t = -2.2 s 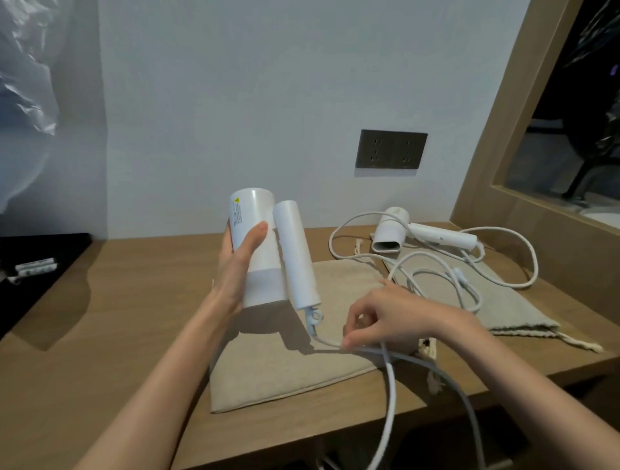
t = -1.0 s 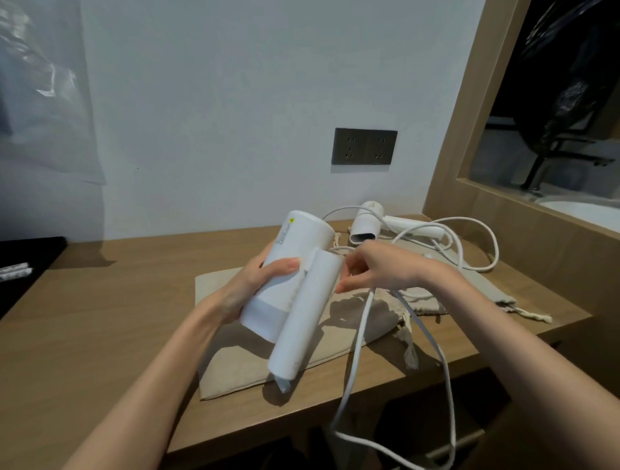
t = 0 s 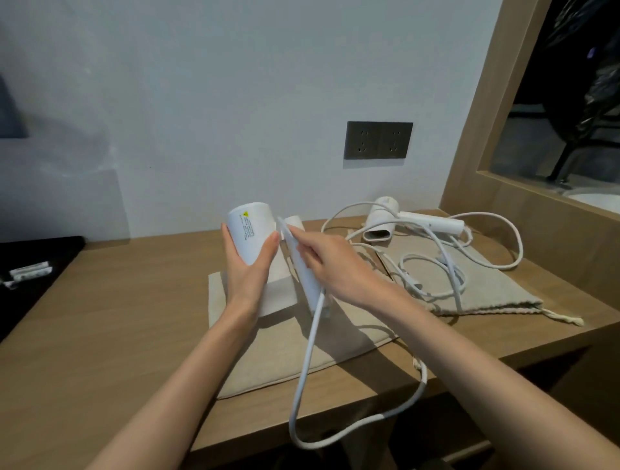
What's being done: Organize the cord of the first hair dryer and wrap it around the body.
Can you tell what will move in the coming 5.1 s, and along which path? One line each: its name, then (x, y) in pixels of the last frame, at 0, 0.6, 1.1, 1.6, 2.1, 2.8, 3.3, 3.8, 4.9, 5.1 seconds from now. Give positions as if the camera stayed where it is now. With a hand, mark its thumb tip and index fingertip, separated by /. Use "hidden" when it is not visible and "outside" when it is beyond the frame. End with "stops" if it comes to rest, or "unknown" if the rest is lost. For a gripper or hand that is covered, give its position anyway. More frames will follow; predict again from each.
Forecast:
white folding hair dryer with cord: (273, 260) (274, 274) (286, 289) (281, 269) (276, 269) (271, 276) (288, 240) (317, 212) (318, 238) (325, 259)
left hand: (281, 232)/(242, 216) (264, 241)/(222, 217) (296, 306)/(290, 260) (310, 288)/(273, 253) (299, 289)/(269, 261) (266, 270)/(237, 235) (276, 239)/(230, 204) (305, 210)/(276, 198) (289, 231)/(291, 207) (300, 248)/(305, 220)
right hand: (300, 245)/(284, 232) (300, 265)/(283, 253) (319, 269)/(317, 272) (419, 285)/(425, 296) (310, 259)/(306, 248) (284, 287)/(291, 260) (308, 264)/(314, 221) (357, 220)/(351, 223) (353, 272)/(351, 285) (375, 257)/(374, 263)

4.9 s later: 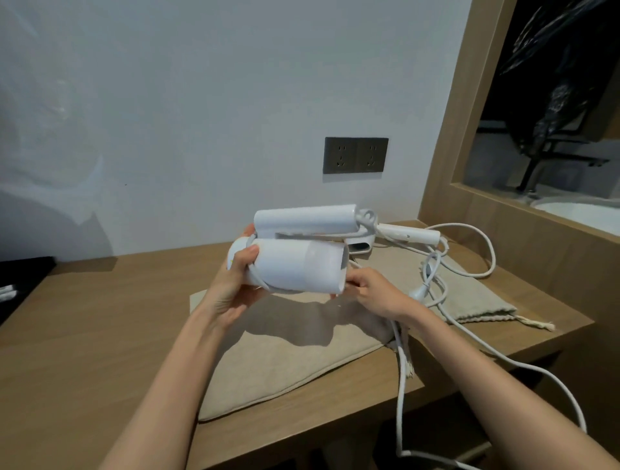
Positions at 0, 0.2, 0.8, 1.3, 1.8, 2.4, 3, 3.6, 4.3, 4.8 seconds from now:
white folding hair dryer with cord: (295, 254) (303, 275) (330, 301) (322, 296) (295, 256) (286, 247) (287, 241) (328, 302) (326, 300) (311, 287)
left hand: (264, 248)/(268, 223) (274, 265)/(282, 236) (306, 288)/(310, 252) (309, 290)/(308, 246) (288, 257)/(266, 228) (264, 237)/(247, 234) (256, 239)/(254, 238) (299, 278)/(305, 237) (302, 280)/(308, 245) (295, 276)/(292, 243)
right hand: (332, 286)/(329, 300) (352, 271)/(352, 276) (336, 243)/(340, 263) (339, 235)/(338, 252) (325, 222)/(308, 221) (299, 265)/(287, 232) (295, 286)/(293, 283) (354, 251)/(360, 264) (336, 242)/(340, 259) (336, 243)/(344, 258)

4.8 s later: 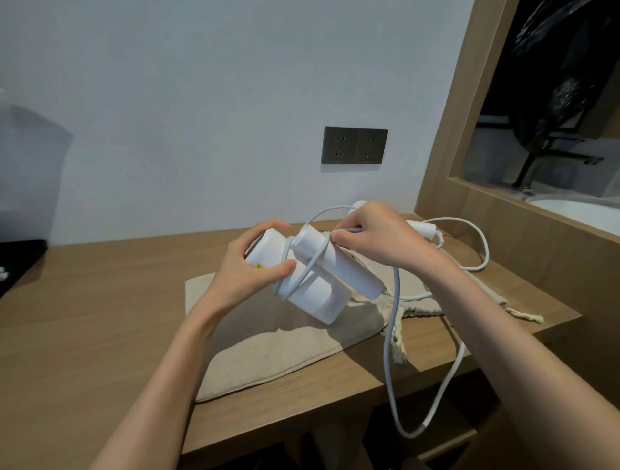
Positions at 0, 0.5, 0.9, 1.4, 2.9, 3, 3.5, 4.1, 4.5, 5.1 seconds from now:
white folding hair dryer with cord: (308, 274) (287, 248) (281, 240) (280, 233) (311, 295) (311, 298) (307, 284) (293, 260) (279, 252) (278, 243)
left hand: (292, 263)/(289, 231) (275, 238)/(256, 220) (261, 232)/(243, 223) (250, 228)/(238, 227) (286, 267)/(294, 236) (289, 269)/(295, 236) (287, 262)/(286, 229) (276, 249)/(264, 234) (265, 240)/(248, 229) (257, 235)/(241, 228)
right hand: (334, 232)/(341, 247) (318, 212)/(300, 221) (294, 235)/(283, 234) (277, 269)/(280, 265) (331, 252)/(335, 252) (328, 250)/(334, 259) (336, 235)/(335, 247) (323, 221)/(324, 234) (310, 224)/(296, 213) (295, 260)/(286, 232)

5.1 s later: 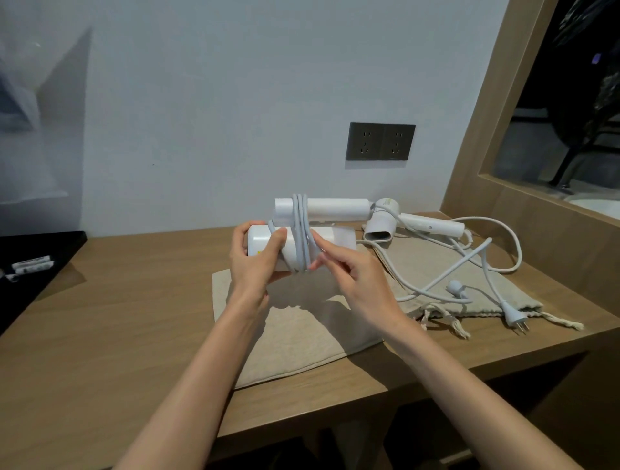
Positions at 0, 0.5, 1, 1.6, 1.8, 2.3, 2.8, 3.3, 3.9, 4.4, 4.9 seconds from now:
white folding hair dryer with cord: (304, 238) (296, 231) (308, 233) (313, 255) (328, 282) (318, 270) (311, 261) (296, 246) (292, 247) (288, 259) (283, 259)
left hand: (283, 230)/(268, 223) (268, 228)/(256, 228) (280, 228)/(280, 225) (284, 243)/(296, 229) (302, 261)/(309, 231) (297, 253)/(294, 224) (291, 249)/(286, 227) (273, 237)/(257, 230) (268, 238)/(254, 235) (270, 245)/(254, 244) (269, 247)/(271, 220)
right hand: (321, 256)/(313, 228) (310, 268)/(309, 257) (327, 273)/(332, 289) (371, 244)/(382, 250) (357, 239)/(362, 259) (345, 201)/(346, 223) (340, 193)/(337, 217) (313, 237)/(307, 249) (322, 262)/(327, 273) (315, 280)/(319, 278) (313, 270)/(316, 272)

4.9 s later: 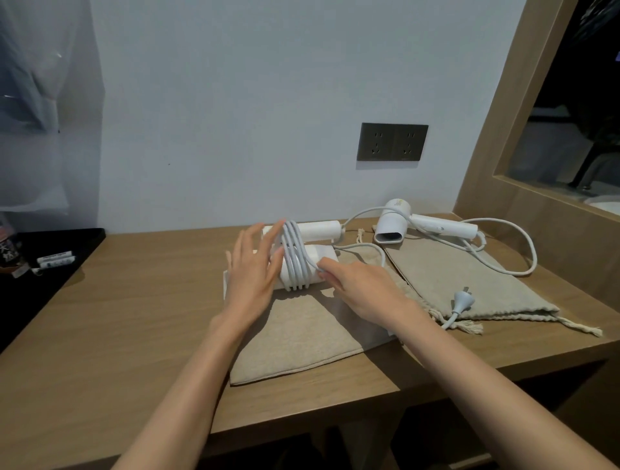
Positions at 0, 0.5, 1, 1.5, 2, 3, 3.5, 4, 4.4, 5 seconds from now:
left hand: (279, 246)/(282, 220) (292, 263)/(314, 259) (317, 255)/(307, 257) (312, 253)/(304, 262) (293, 251)/(297, 244) (320, 252)/(318, 263) (335, 264)/(321, 259) (324, 268)/(332, 260) (329, 268)/(334, 261) (325, 266)/(329, 264)
right hand: (322, 269)/(325, 271) (341, 277)/(335, 274) (393, 285)/(383, 271) (336, 272)/(343, 265) (337, 265)/(342, 245) (337, 286)/(335, 261) (341, 275)/(339, 264) (340, 272)/(338, 263) (334, 268)/(341, 262) (339, 274)/(343, 261)

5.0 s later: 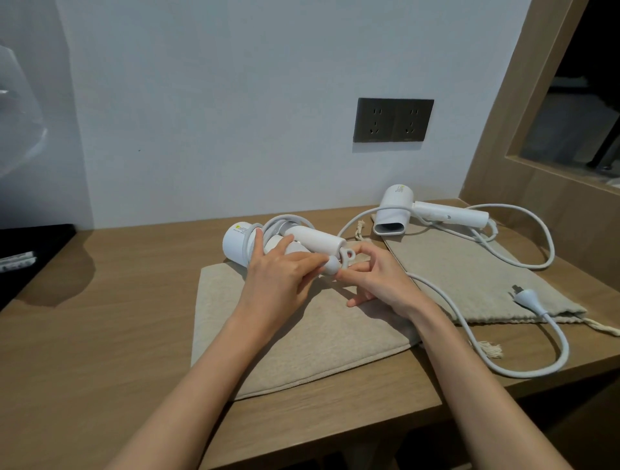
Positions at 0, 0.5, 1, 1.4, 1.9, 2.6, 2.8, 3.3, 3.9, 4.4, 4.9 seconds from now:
white folding hair dryer with cord: (284, 247) (285, 243) (289, 238) (290, 232) (290, 213) (285, 220) (285, 220) (293, 222) (303, 224) (323, 226) (366, 233)
left hand: (316, 265)/(321, 262) (313, 263)/(318, 263) (315, 262)/(320, 262) (315, 250)/(322, 248) (280, 201)/(276, 185) (268, 205)/(264, 190) (268, 207)/(265, 196) (273, 210)/(267, 197) (284, 212)/(280, 199) (314, 223)/(311, 207) (379, 256)/(395, 246)
right hand: (333, 274)/(337, 258) (327, 270)/(335, 261) (329, 265)/(335, 255) (331, 260)/(333, 247) (293, 198)/(287, 170) (281, 206)/(291, 201) (282, 206)/(293, 205) (287, 202)/(292, 204) (299, 208)/(305, 205) (327, 214)/(338, 211) (403, 253)/(410, 249)

